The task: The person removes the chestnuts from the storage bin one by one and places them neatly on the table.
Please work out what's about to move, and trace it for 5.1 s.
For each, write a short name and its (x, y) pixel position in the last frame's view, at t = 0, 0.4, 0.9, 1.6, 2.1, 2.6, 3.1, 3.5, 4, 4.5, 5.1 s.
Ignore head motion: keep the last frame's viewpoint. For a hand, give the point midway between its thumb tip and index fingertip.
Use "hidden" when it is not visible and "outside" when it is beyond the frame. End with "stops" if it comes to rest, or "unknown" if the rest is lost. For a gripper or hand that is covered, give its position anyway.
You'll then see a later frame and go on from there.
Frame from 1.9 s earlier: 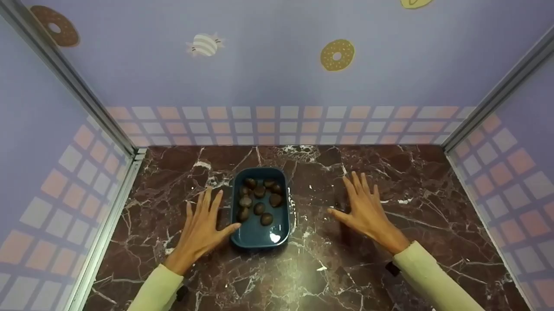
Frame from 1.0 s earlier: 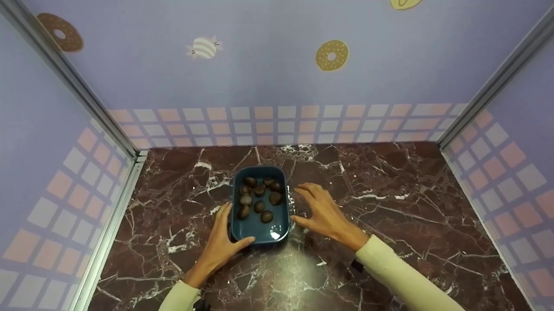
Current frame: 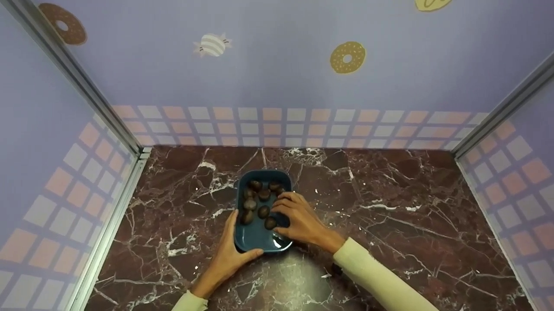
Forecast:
brown chestnut: (270, 223) (270, 223) (270, 224) (271, 215) (287, 211) (303, 211) (314, 213) (321, 211) (326, 209) stops
right hand: (269, 217) (266, 219) (264, 218) (266, 210) (282, 206) (299, 209) (311, 209) (318, 206) (322, 206) (325, 206) (319, 200)

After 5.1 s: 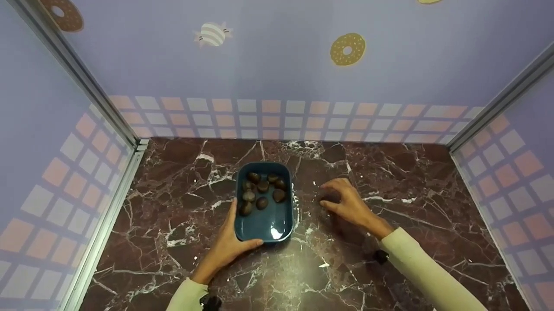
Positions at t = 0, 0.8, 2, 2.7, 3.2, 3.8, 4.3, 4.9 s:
brown chestnut: (261, 203) (261, 203) (261, 203) (262, 204) (263, 204) (270, 207) (285, 207) (305, 207)
right hand: (318, 192) (291, 195) (261, 201) (256, 202) (257, 200) (264, 204) (279, 204) (298, 205)

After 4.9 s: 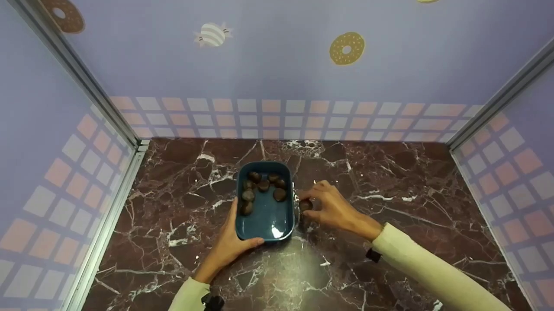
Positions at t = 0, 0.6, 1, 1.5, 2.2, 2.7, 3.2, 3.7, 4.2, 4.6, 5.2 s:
brown chestnut: (306, 206) (321, 208) (331, 207) (340, 205) (344, 201) stops
right hand: (299, 204) (317, 203) (327, 203) (335, 202) (338, 198) (333, 194) (320, 192) (304, 192) (285, 192) (277, 192) (275, 193)

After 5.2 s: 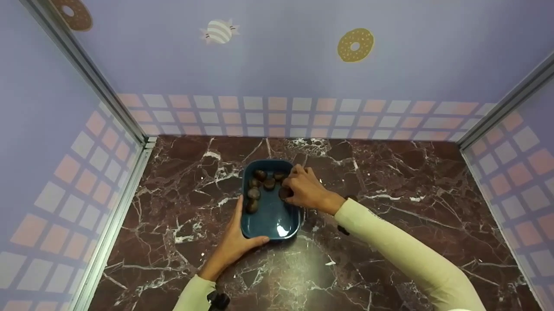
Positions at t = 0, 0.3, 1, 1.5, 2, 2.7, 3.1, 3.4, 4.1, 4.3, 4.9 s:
brown chestnut: (285, 194) (283, 198) (285, 195) (307, 194) (338, 195) (344, 196) (352, 196) (357, 197) (365, 200) stops
right hand: (281, 192) (281, 195) (281, 191) (304, 193) (333, 194) (339, 195) (348, 195) (353, 195) (361, 198) stops

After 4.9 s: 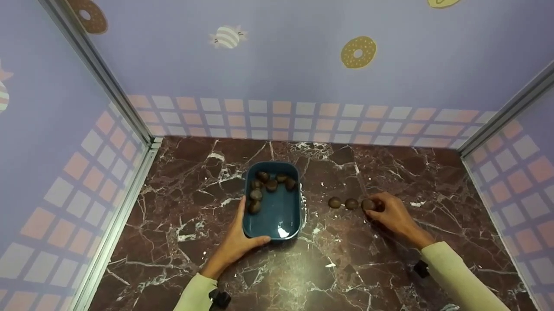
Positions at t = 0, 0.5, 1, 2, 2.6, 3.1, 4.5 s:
brown chestnut: (290, 184) (290, 184) (290, 184) (290, 184) (290, 184) (288, 185) (287, 197)
right hand: (365, 202) (357, 195) (332, 191) (295, 183) (286, 181) (287, 182) (282, 197)

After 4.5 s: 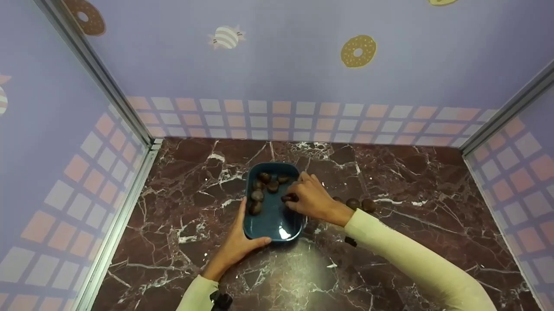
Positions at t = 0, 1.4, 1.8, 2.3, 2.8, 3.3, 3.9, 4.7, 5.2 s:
brown chestnut: (288, 198) (331, 198) (345, 200) (369, 201) (380, 205) (383, 207) stops
right hand: (283, 198) (326, 197) (341, 198) (363, 199) (375, 202) (379, 203) (384, 197) (356, 190) (330, 193)

